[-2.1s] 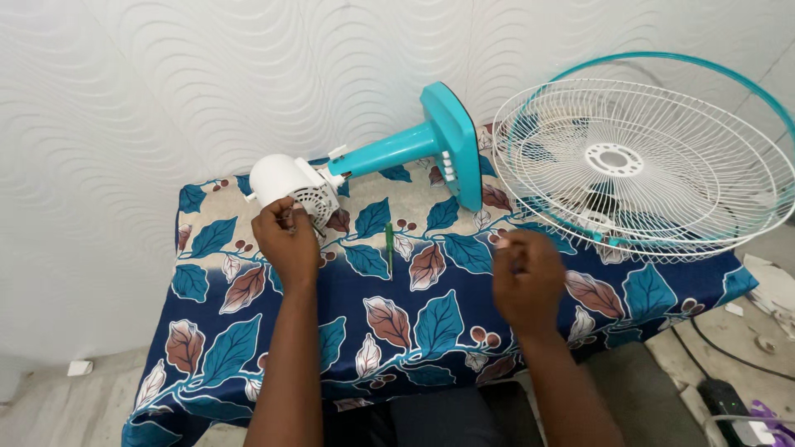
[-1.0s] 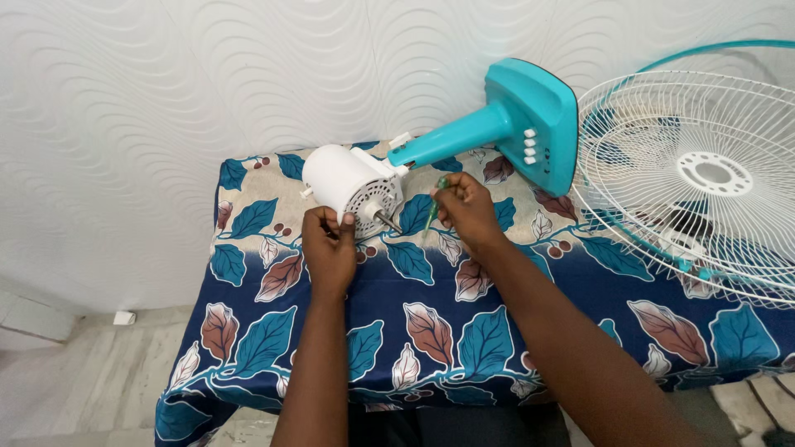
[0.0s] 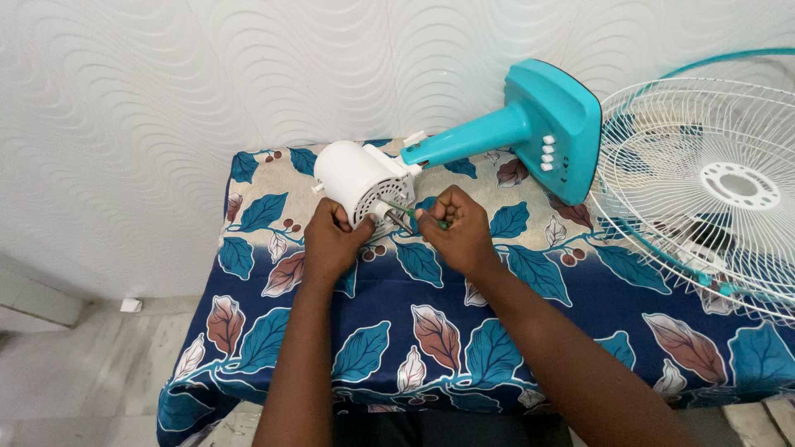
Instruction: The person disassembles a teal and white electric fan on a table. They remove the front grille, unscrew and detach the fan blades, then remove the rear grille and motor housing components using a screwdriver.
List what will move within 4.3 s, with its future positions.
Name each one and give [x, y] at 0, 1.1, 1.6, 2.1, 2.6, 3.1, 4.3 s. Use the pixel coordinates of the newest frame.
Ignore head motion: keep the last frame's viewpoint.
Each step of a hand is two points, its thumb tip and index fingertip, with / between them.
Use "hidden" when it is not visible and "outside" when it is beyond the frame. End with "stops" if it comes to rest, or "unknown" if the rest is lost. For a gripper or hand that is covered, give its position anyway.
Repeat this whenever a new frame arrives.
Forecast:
right hand: [419, 215]/[436, 216] [399, 218]/[418, 222] [401, 223]/[404, 214] [402, 226]/[400, 214] [401, 222]/[404, 209] stops

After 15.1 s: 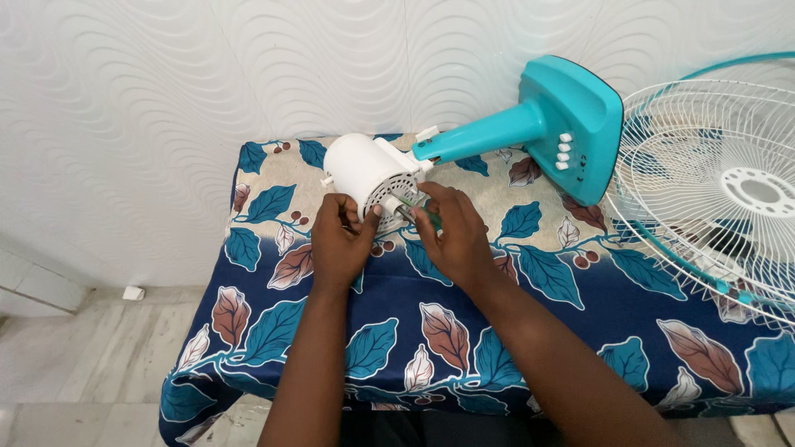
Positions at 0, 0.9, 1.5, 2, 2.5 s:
left hand: [382, 209]/[357, 211] [383, 216]/[384, 201] [383, 209]/[358, 194] stops
right hand: [414, 213]/[422, 184] [413, 213]/[417, 190] [424, 201]/[423, 196] stops

